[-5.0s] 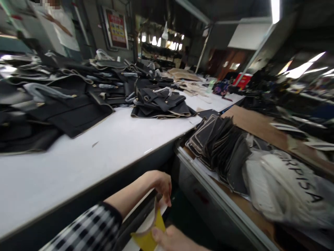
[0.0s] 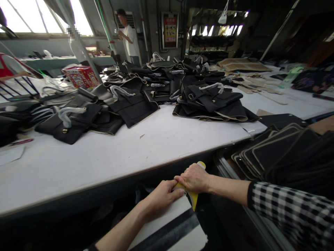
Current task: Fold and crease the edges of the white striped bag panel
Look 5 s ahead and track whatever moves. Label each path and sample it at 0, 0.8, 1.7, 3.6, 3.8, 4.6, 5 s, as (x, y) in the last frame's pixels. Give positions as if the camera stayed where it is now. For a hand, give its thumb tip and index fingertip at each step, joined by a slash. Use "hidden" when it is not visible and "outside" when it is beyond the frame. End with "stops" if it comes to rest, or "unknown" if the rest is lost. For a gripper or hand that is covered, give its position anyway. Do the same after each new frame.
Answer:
white bag panel with dark stripe: (167, 231) (161, 240) (153, 235) hidden hidden outside outside
yellow plastic scraper tool: (192, 190) (194, 200) (193, 190) (104, 225) (99, 231) (97, 233) (101, 233)
left hand: (184, 191)/(183, 194) (185, 195)/(182, 198) (179, 189)/(181, 186) unknown
right hand: (176, 177)/(186, 182) (178, 184)/(187, 191) (188, 172)/(195, 189) (78, 222)/(107, 214) (67, 235)/(100, 220) outside/(94, 228) outside/(96, 228)

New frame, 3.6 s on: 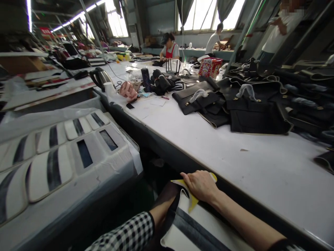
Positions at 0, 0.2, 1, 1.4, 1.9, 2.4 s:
yellow plastic scraper tool: (191, 192) (188, 192) (189, 194) (191, 197) (192, 200) (194, 201)
right hand: (183, 173)/(191, 185) (176, 174)/(187, 183) (172, 179)/(184, 185) (173, 181)/(185, 187) (174, 182)/(185, 189) (177, 184)/(188, 192)

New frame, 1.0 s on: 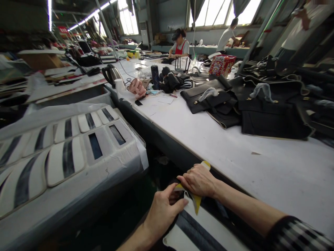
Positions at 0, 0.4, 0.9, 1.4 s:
yellow plastic scraper tool: (195, 193) (197, 196) (198, 199) (200, 201)
left hand: (188, 201)/(183, 185) (186, 198)/(185, 191) (183, 197)/(184, 193) (184, 199)/(185, 198)
right hand: (179, 176)/(190, 184) (180, 178)/(191, 186) (181, 180)/(192, 188) (184, 182)/(194, 192)

